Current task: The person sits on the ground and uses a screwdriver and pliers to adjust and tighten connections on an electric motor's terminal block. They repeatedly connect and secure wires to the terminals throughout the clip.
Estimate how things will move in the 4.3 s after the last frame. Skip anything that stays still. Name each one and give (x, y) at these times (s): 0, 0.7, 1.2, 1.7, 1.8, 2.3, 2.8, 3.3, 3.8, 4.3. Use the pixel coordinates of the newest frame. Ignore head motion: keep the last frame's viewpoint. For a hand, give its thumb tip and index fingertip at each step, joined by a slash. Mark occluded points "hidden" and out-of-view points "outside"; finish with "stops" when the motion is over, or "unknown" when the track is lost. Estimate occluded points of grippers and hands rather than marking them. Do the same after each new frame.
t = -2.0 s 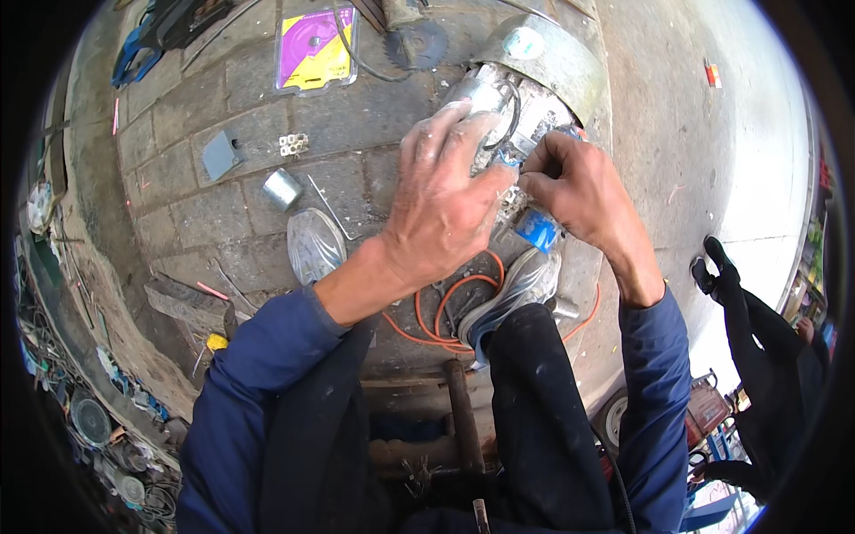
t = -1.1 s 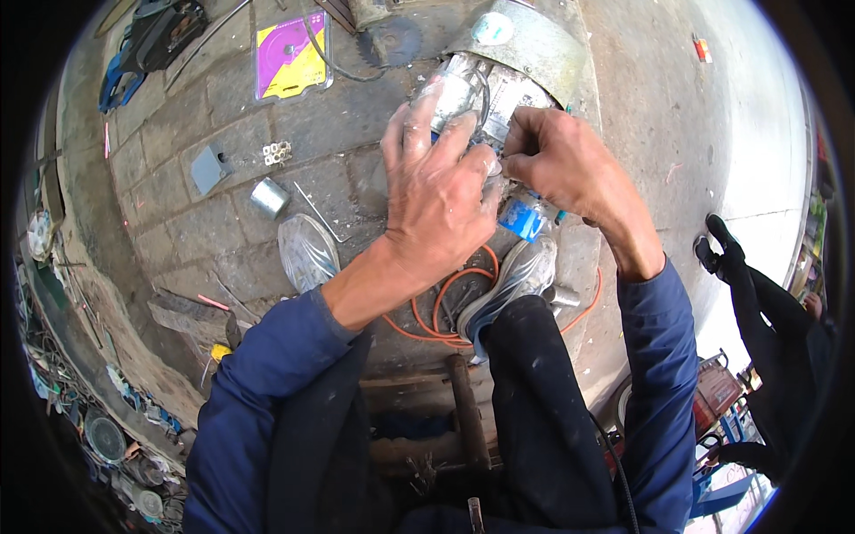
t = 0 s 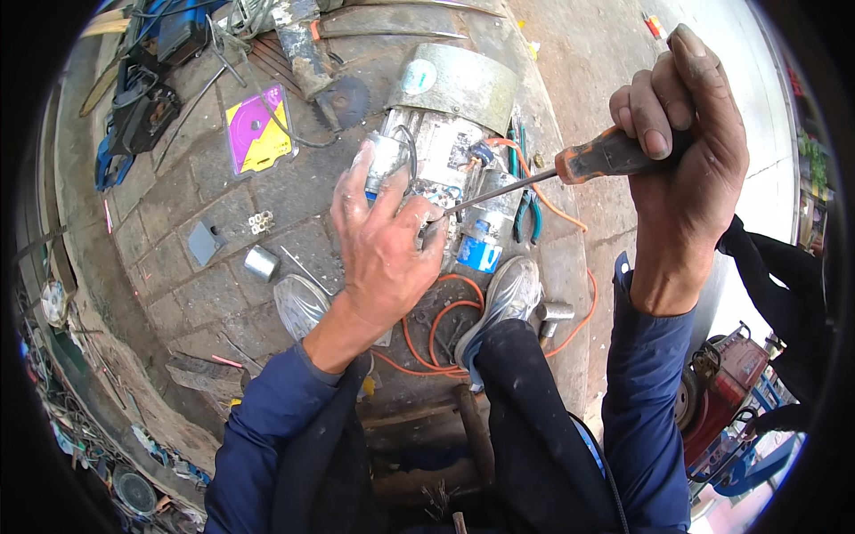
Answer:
orange and black screwdriver: (577, 163) (569, 149) (517, 228) (443, 235) (468, 232) (490, 280) (531, 223) (540, 228) (512, 238) (507, 242)
right hand: (696, 51)/(680, 78) (649, 31)/(637, 29) (717, 217)/(663, 157) (566, 259)/(535, 145) (551, 225)/(567, 144) (540, 340)/(518, 319) (576, 238)/(628, 177) (575, 250)/(621, 194) (556, 275)/(592, 192) (557, 285)/(581, 196)

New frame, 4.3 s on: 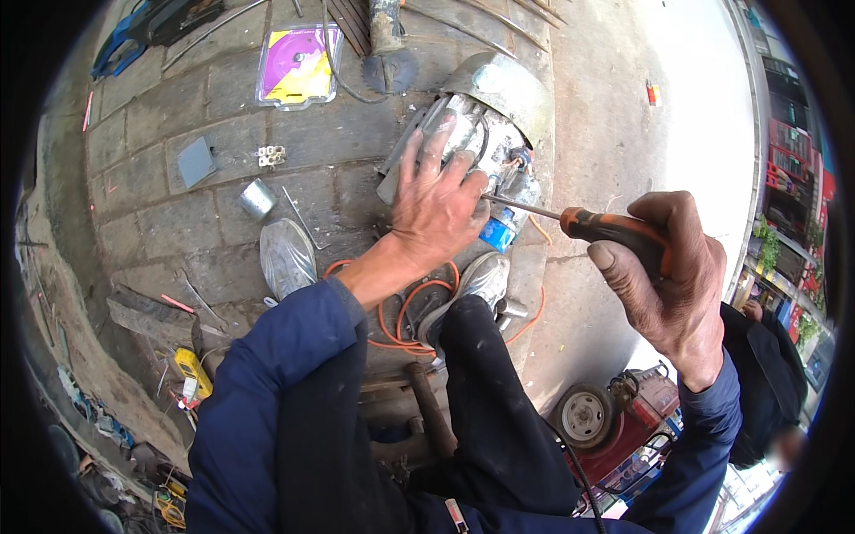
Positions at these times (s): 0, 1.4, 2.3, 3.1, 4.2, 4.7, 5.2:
right hand: (602, 257)/(633, 207) (593, 238)/(639, 173) (595, 231)/(635, 185) (602, 241)/(630, 182) (603, 244)/(627, 203) (596, 254)/(623, 218) (597, 264)/(619, 215)

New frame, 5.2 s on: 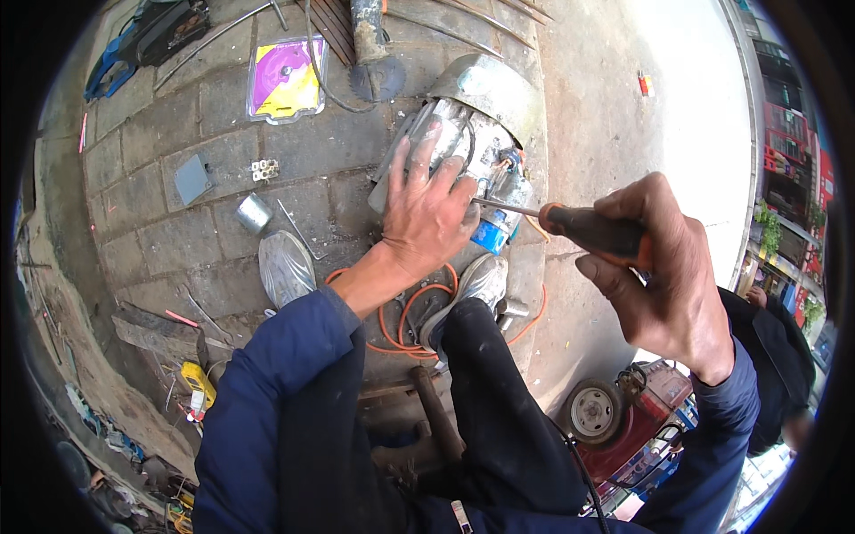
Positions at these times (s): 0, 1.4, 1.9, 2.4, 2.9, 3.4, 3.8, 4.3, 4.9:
silver electric motor: (474, 142) (474, 142) (474, 142) (459, 160) (460, 193) (458, 214) (459, 200) stops
orange and black screwdriver: (561, 219) (634, 221) hidden hidden hidden hidden hidden hidden hidden
orange power cord: (423, 290) (423, 290) (423, 290) (423, 290) (423, 290) (423, 290) (413, 304) stops
left hand: (470, 211)/(468, 194) (429, 213)/(441, 184) (370, 241)/(340, 195) (366, 231)/(385, 243) (334, 170)/(329, 181) (326, 179)/(318, 146) (458, 254)/(472, 238) (451, 240)/(464, 234) (435, 248)/(449, 245)
right hand: (587, 265)/(605, 215) (680, 243)/(677, 236) (541, 123)/(536, 119) (506, 94)/(516, 105) (540, 198)/(545, 226) (517, 239)/(520, 261) (467, 274)/(476, 257) (460, 268)/(469, 251) (462, 270)/(467, 258)

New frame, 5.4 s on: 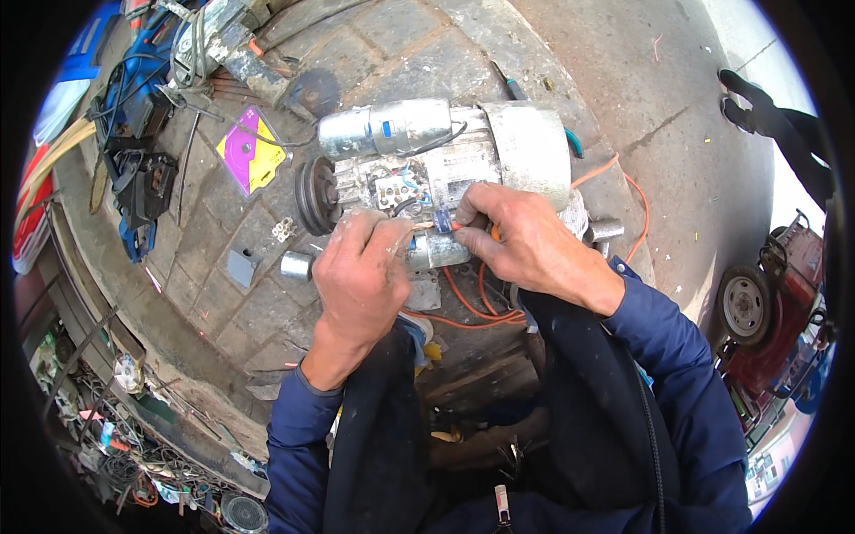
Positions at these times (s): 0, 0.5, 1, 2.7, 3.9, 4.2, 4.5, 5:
orange power cord: (481, 280) (460, 296) (456, 298) (442, 288) (460, 282) stops
left hand: (396, 238)/(406, 225) (361, 236)/(365, 226) (366, 235)/(369, 233) (388, 205)/(368, 171) (416, 235)/(407, 226) (413, 238)/(405, 233) (407, 232)/(403, 229) (411, 227)/(409, 226)
right hand: (466, 237)/(472, 220) (437, 239)/(442, 220) (428, 249)/(449, 236) (402, 207)/(403, 187) (425, 224)/(433, 222) (455, 196)/(461, 198) (449, 231)/(421, 186) (430, 223)/(417, 209)

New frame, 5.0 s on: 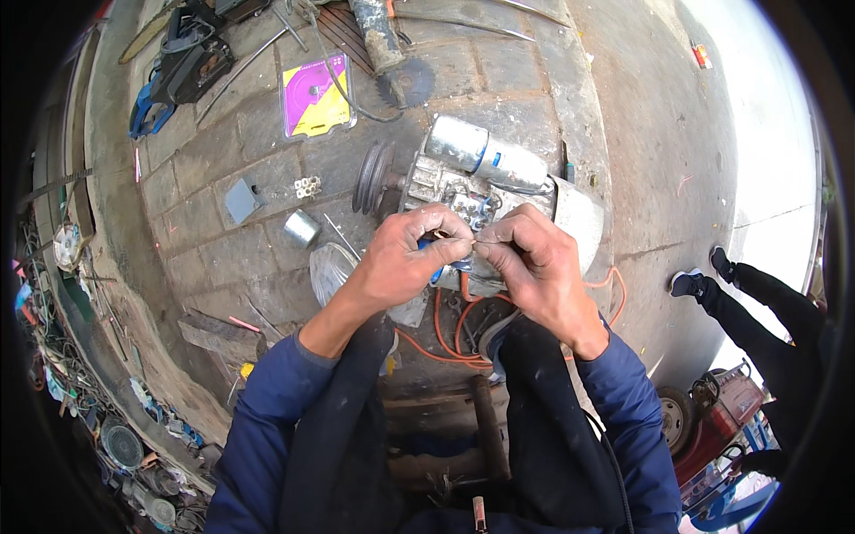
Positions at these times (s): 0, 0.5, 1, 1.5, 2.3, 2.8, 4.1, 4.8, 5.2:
left hand: (466, 248)/(460, 246) (474, 252)/(465, 246) (473, 244)/(466, 243) (473, 240)/(465, 237) (469, 242)/(464, 236) (467, 237)/(460, 235) (475, 254)/(466, 209) (477, 258)/(479, 243) (481, 259)/(480, 243)
right hand: (485, 253)/(484, 236) (484, 242)/(500, 249) (486, 249)/(486, 229) (483, 231)/(497, 242) (489, 233)/(501, 240) (496, 222)/(495, 223) (487, 248)/(488, 238) (523, 247)/(516, 221) (508, 256)/(505, 239)

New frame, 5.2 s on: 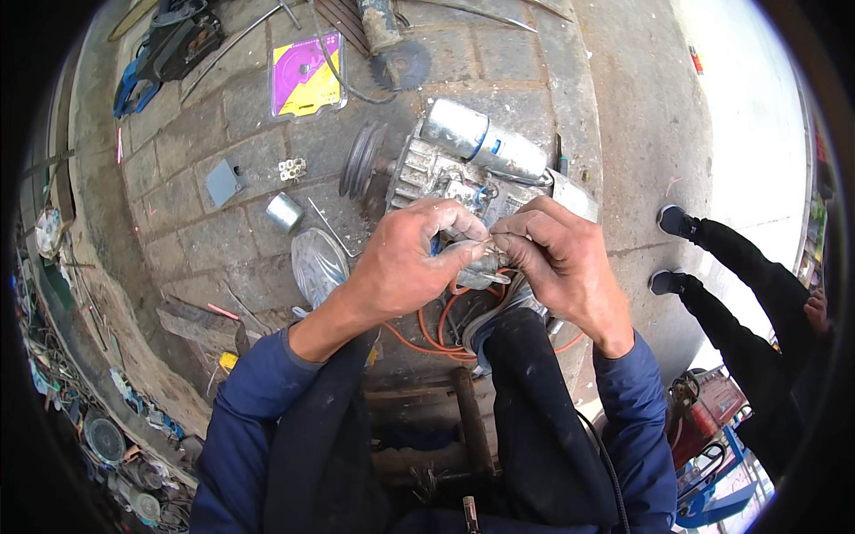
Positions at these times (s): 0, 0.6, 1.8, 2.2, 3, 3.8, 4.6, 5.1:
orange power cord: (445, 310) (446, 322) (598, 301) (477, 324) (476, 307) (472, 307) (467, 306) (462, 308)
left hand: (474, 250)/(474, 233) (476, 250)/(475, 236) (449, 235)/(443, 224) (460, 250)/(456, 239) (445, 221)/(459, 218) (454, 221)/(453, 213) (453, 225)/(453, 219) (455, 212)/(452, 204)
right hand: (503, 248)/(500, 230) (504, 217)/(516, 253) (474, 227)/(486, 225) (486, 235)/(502, 245) (485, 214)/(488, 216) (485, 231)/(491, 246) (493, 238)/(500, 218) (471, 265)/(476, 255)

